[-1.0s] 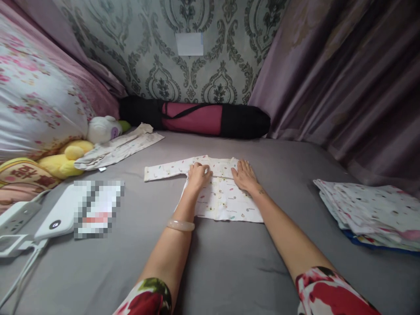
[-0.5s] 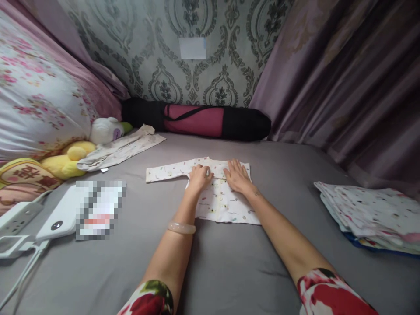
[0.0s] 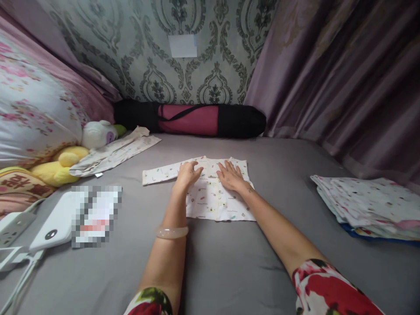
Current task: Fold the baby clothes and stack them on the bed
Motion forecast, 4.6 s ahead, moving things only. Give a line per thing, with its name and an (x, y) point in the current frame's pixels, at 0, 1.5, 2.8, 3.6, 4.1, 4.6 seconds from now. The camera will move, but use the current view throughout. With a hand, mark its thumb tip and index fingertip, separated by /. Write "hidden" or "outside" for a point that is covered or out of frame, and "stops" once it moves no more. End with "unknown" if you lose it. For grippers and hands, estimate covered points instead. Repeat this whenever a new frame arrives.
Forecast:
left hand: (201, 168)/(198, 164) (149, 172)/(148, 171) (193, 145)/(193, 149) (186, 151)/(189, 148) (195, 174)/(195, 160) (193, 173)/(196, 164)
right hand: (218, 171)/(219, 164) (196, 167)/(193, 168) (188, 176)/(188, 170) (220, 156)/(212, 161) (225, 169)/(219, 161) unknown

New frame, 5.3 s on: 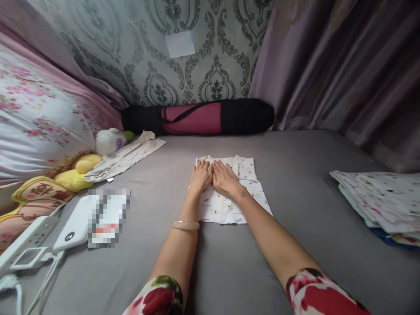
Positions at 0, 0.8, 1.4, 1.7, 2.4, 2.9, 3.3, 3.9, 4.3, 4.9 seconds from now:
left hand: (211, 166)/(210, 162) (213, 168)/(209, 162) (211, 166)/(206, 159) (211, 168)/(205, 162) (202, 170)/(201, 165) (194, 170)/(193, 166) (194, 170)/(193, 168) (200, 167)/(201, 160) (207, 169)/(203, 163) (208, 169)/(203, 163)
right hand: (213, 174)/(212, 163) (218, 171)/(220, 161) (222, 168)/(226, 158) (225, 168)/(230, 159) (229, 163)/(236, 157) (206, 165)/(208, 157) (200, 165)/(205, 157) (224, 163)/(231, 155) (227, 165)/(235, 158) (229, 183)/(233, 169)

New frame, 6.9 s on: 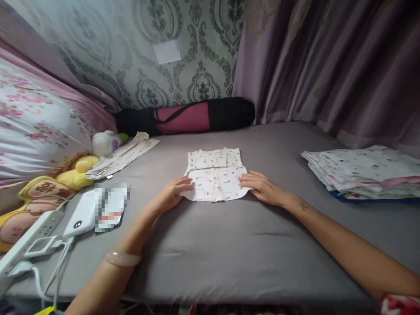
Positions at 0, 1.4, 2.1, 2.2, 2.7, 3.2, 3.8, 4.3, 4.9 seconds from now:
white patterned baby shirt: (215, 176) (215, 160) stops
left hand: (183, 193)/(194, 188) (190, 157)/(188, 154) (200, 154)/(203, 152) (208, 156)/(211, 155) (213, 160)/(210, 154) (213, 159)/(214, 157) (214, 162)/(215, 157) stops
right hand: (250, 187)/(238, 186) (239, 152)/(239, 149) (221, 152)/(221, 147) (215, 156)/(214, 149) (216, 160)/(214, 152) (215, 160)/(214, 153) (216, 159)/(217, 152) (220, 158)/(221, 151) (223, 155)/(226, 149)

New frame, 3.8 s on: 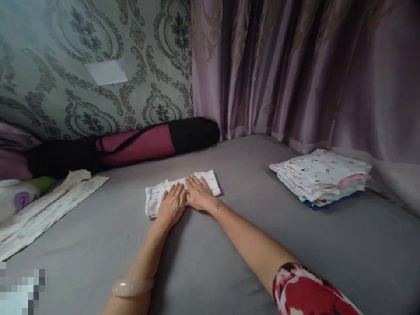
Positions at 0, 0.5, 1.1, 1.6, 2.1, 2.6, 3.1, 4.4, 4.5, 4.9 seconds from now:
left hand: (184, 194)/(184, 186) (183, 194)/(183, 185) (187, 193)/(183, 184) (173, 192)/(166, 185) (165, 193)/(165, 186) (166, 188)/(168, 182) (183, 192)/(181, 183) (165, 189)/(166, 182) (158, 190)/(159, 182) (144, 194)/(144, 193)
right hand: (185, 190)/(185, 179) (190, 187)/(191, 177) (193, 183)/(195, 174) (200, 181)/(204, 172) (200, 181)/(204, 172) (193, 183)/(193, 172) (186, 191)/(186, 180) (175, 197)/(175, 184) stops

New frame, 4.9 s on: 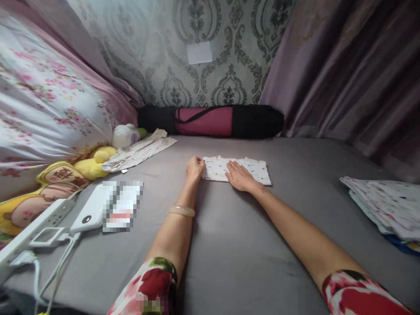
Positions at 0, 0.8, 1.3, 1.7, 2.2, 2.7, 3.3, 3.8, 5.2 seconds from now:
left hand: (203, 161)/(201, 161) (201, 164)/(201, 160) (195, 161)/(197, 158) (195, 161)/(197, 159) (204, 159)/(207, 157) (230, 170)/(229, 164) (222, 167)/(218, 161) (217, 164)/(211, 158) (221, 167)/(217, 160)
right hand: (226, 173)/(227, 165) (214, 167)/(216, 158) (209, 166)/(212, 158) (200, 165)/(205, 158) (221, 167)/(224, 158) (233, 170)/(232, 162) (246, 167)/(249, 160) (253, 165)/(257, 159) (246, 166)/(246, 159)

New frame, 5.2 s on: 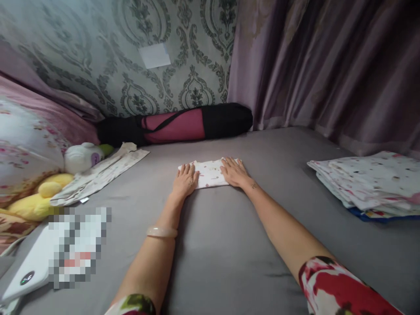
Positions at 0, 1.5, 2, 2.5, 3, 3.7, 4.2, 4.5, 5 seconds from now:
white patterned baby shirt: (211, 174) (210, 176) (213, 173) (217, 177) (218, 211) stops
left hand: (197, 172)/(194, 165) (190, 170)/(188, 167) (189, 167)/(186, 165) (181, 170)/(181, 167) (170, 233)/(192, 221) (213, 221)/(212, 196) (212, 225)/(207, 198) (195, 211)/(196, 199) (200, 222)/(201, 205)
right hand: (222, 167)/(222, 159) (230, 163)/(231, 159) (234, 165)/(230, 159) (246, 167)/(242, 159) (267, 215)/(252, 219) (218, 218)/(210, 197) (215, 215)/(209, 195) (202, 210)/(199, 191) (216, 203)/(215, 185)

